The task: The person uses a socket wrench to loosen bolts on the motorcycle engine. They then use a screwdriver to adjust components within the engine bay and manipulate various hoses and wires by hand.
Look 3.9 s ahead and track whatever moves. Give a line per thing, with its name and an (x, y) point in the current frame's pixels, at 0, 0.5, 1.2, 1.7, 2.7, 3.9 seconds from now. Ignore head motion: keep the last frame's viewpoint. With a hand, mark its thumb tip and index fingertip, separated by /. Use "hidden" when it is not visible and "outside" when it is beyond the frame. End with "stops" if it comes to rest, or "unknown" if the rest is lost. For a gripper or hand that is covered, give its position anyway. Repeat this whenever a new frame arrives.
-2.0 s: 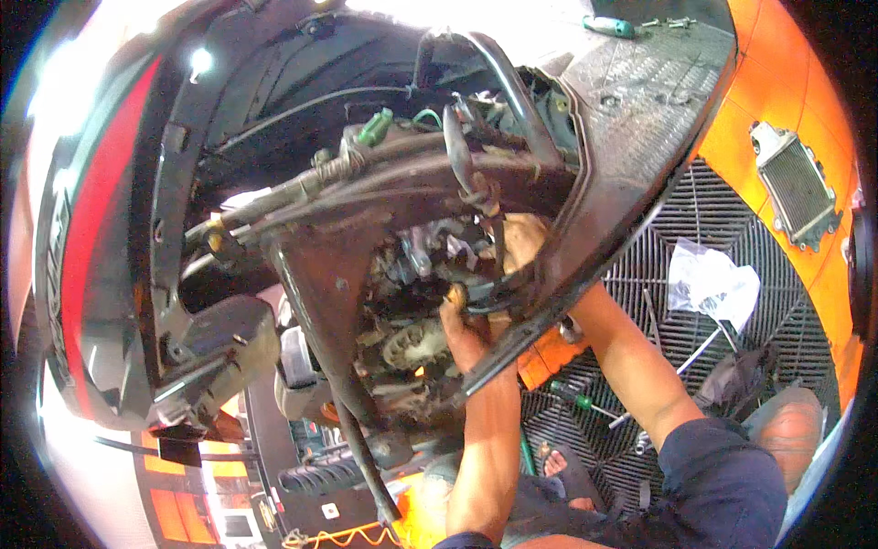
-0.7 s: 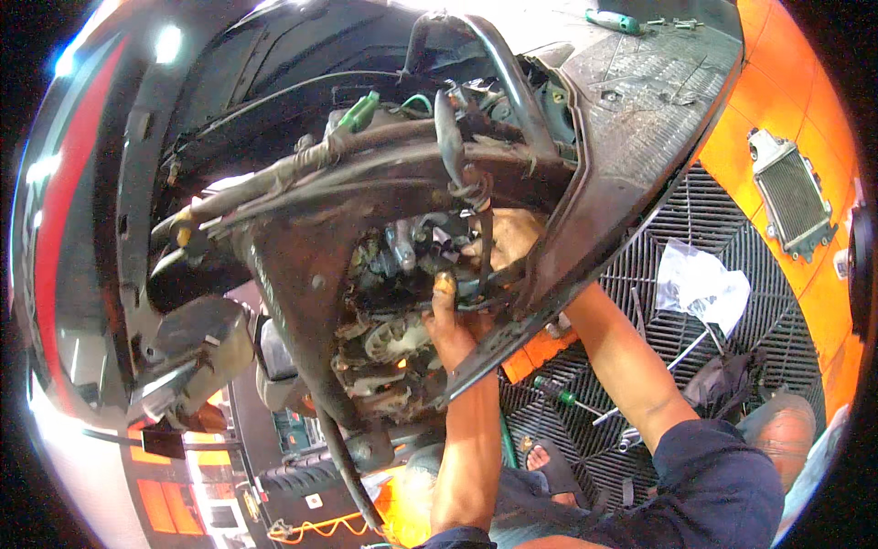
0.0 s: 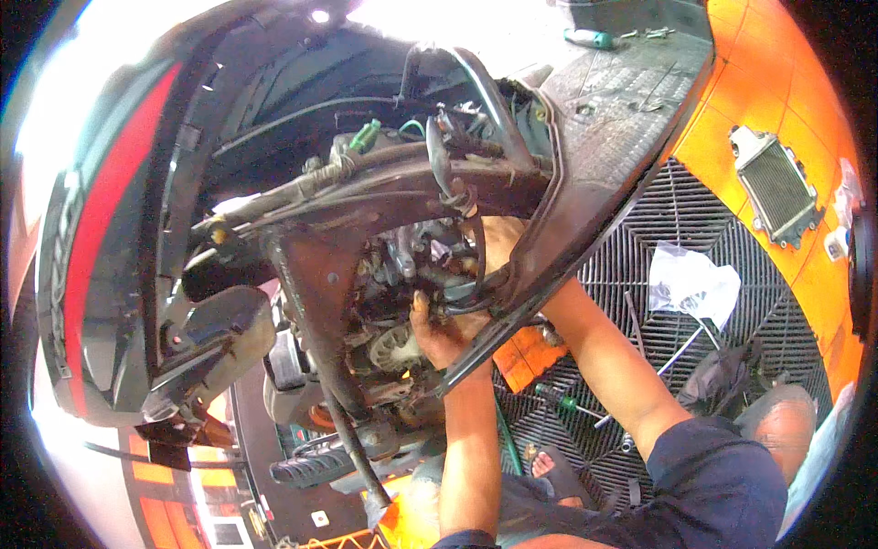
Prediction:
black rubber coolant hose: (466, 302) (479, 298) (478, 310) (462, 311) (462, 293) (507, 304)
left hand: (411, 297)/(440, 262) (430, 289)/(449, 265) (428, 297)/(449, 273) (430, 286)/(448, 261) (432, 281)/(450, 255) (490, 328)/(466, 296)
right hand: (469, 262)/(465, 237) (480, 249)/(479, 244) (466, 262)/(460, 237) (479, 249)/(472, 237) (466, 231)/(466, 199) (551, 297)/(557, 275)

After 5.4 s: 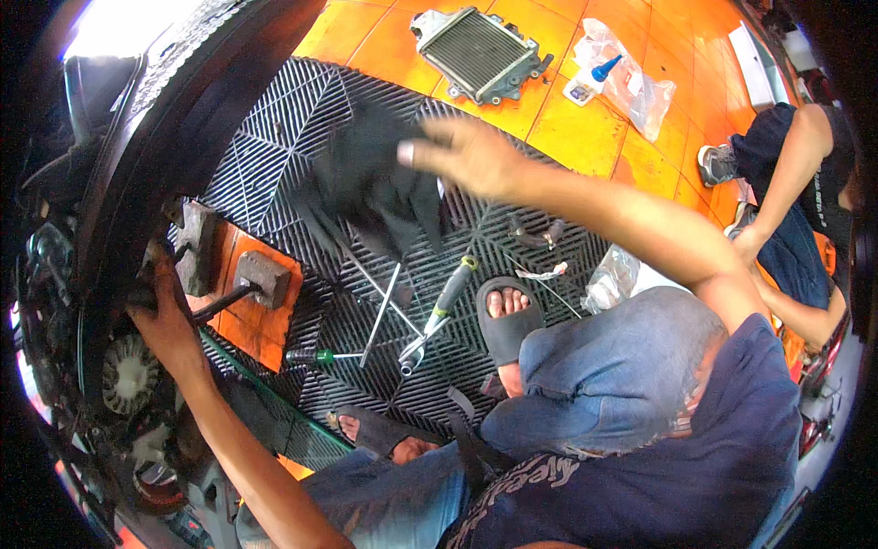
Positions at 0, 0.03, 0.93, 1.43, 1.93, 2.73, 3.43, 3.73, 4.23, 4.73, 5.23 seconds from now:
black cloth rag: (370, 178) (360, 146) (450, 175) stops
pliers with green-black handles: hidden hidden hidden (579, 391) hidden hidden (428, 148) (222, 288) (252, 288) (208, 295) (221, 315)
black rubber coolant hose: (143, 295) (141, 299) hidden hidden hidden (135, 290) (138, 271) (135, 279) (122, 294) (116, 307) (116, 307)
left hand: (158, 267)/(151, 262) (158, 266)/(150, 262) (155, 283)/(157, 273) (169, 226)/(164, 209) (164, 271)/(156, 272) (188, 271)/(172, 270) (183, 280)/(176, 270) (186, 293)/(177, 277) (179, 287)/(177, 278) (195, 314)/(186, 294) (212, 323)/(212, 315)
right hand: (400, 165)/(411, 163) (399, 141)/(410, 142) (454, 320)/(452, 311) (576, 352)/(582, 361) (593, 356)/(586, 363) (604, 295)/(605, 298) (481, 153)/(484, 131) (262, 284)/(279, 261) (272, 324)/(276, 303) (213, 327)/(211, 309) (216, 345)/(213, 325)

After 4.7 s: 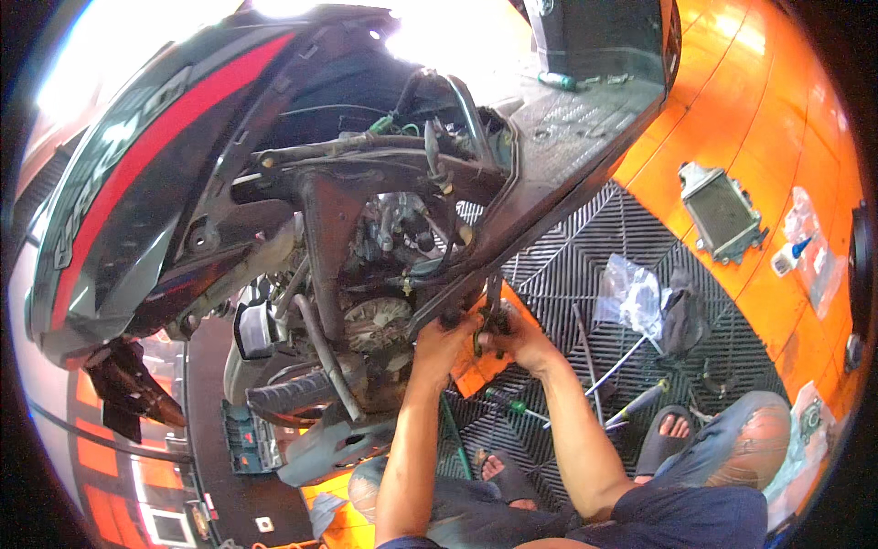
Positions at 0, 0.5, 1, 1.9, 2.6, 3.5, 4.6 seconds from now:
pliers with green-black handles: (492, 314) (487, 332) (491, 338) (473, 355) hidden hidden hidden
left hand: (474, 320)/(468, 303) (473, 333)/(470, 328) (461, 337)/(445, 320) (451, 336)/(442, 327) (458, 336)/(442, 325) (460, 336)/(435, 325) (457, 341)/(433, 315)
right hand: (480, 337)/(479, 323) (471, 349)/(470, 335) (474, 356)/(466, 325) (465, 371)/(446, 342) (455, 357)/(436, 330) (450, 347)/(436, 326) (457, 351)/(440, 324)

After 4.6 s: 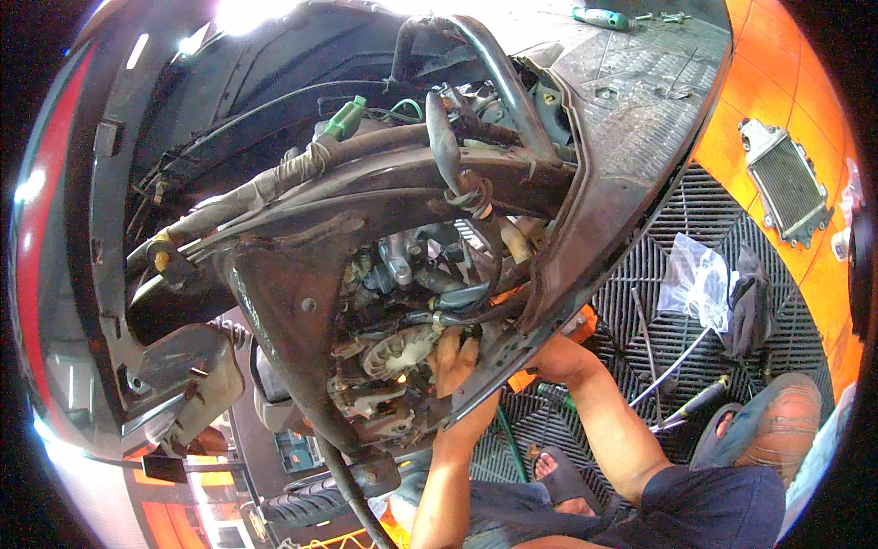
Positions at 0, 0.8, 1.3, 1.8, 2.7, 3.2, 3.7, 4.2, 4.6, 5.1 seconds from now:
left hand: (503, 358)/(471, 330) (496, 359)/(472, 333) (499, 362)/(469, 340) (490, 362)/(477, 345) (495, 360)/(476, 345) (496, 360)/(476, 346) (498, 364)/(466, 339) (496, 365)/(477, 345) (492, 362)/(483, 346) (488, 365)/(484, 349)

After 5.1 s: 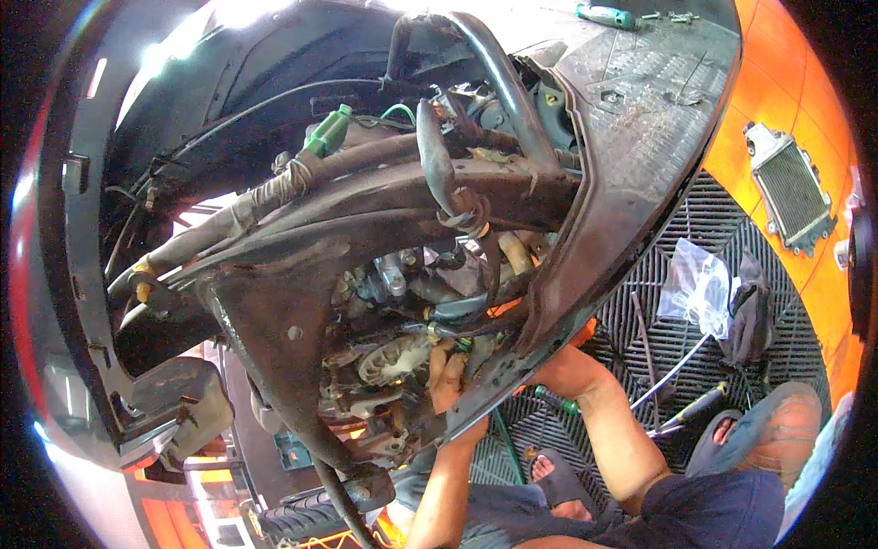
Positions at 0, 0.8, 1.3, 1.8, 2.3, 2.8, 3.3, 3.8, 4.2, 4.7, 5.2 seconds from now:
left hand: (486, 370)/(481, 354) (487, 376)/(469, 355) (485, 373)/(473, 351) (493, 373)/(472, 349) (493, 372)/(474, 356) (495, 366)/(463, 340) (495, 367)/(470, 345) (491, 374)/(478, 357) (493, 375)/(477, 358) (493, 378)/(477, 362) (507, 368)/(458, 336)
right hand: (507, 383)/(495, 343) (482, 370)/(470, 348) (488, 371)/(477, 343) (483, 377)/(473, 347) (487, 372)/(477, 343) (491, 368)/(480, 341) (486, 369)/(477, 343) (478, 370)/(471, 345) (479, 367)/(470, 345) (476, 368)/(465, 353) (489, 368)/(481, 343)

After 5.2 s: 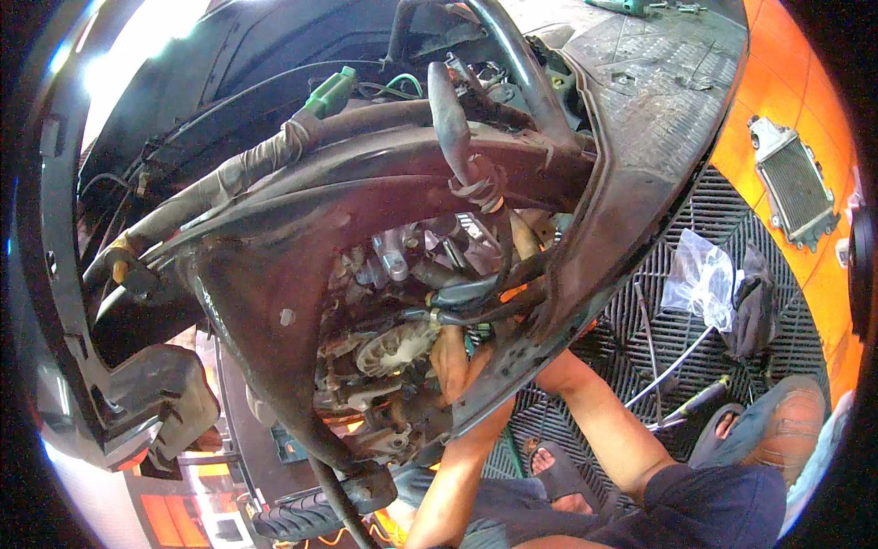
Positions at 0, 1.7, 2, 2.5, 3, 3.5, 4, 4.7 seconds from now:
pliers with green-black handles: (477, 334) (483, 325) (485, 320) (490, 319) (491, 321) (489, 324) (482, 321) (484, 328)
black rubber coolant hose: (472, 314) (480, 304) (484, 302) (485, 303) (486, 301) (479, 306) (460, 300) (463, 309)
left hand: (510, 360)/(460, 326) (426, 307)/(441, 284) (424, 298)/(439, 277) (426, 308)/(442, 282) (415, 307)/(440, 278) (413, 308)/(438, 289) (398, 290)/(422, 264) (402, 292)/(418, 273)
right hand: (491, 360)/(483, 333) (491, 354)/(492, 328) (487, 359)/(487, 335) (491, 356)/(495, 330) (494, 357)/(495, 316) (491, 358)/(493, 321) (493, 350)/(494, 326) (494, 363)/(487, 327)

